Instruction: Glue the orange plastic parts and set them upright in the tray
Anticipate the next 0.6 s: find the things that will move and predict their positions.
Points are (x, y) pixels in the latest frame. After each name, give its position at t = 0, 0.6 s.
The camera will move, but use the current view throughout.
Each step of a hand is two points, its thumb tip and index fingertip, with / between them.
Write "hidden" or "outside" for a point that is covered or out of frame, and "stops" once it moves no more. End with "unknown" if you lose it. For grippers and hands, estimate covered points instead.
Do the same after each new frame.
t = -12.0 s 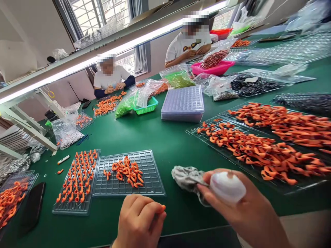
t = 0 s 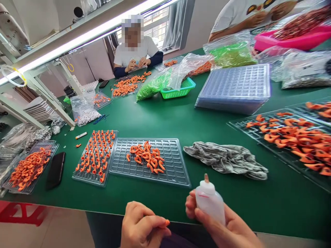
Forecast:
gray cloth rag: (226, 159) (220, 168)
small orange plastic part: (167, 223) (203, 194)
left hand: (166, 224)/(165, 222) (197, 192)/(204, 197)

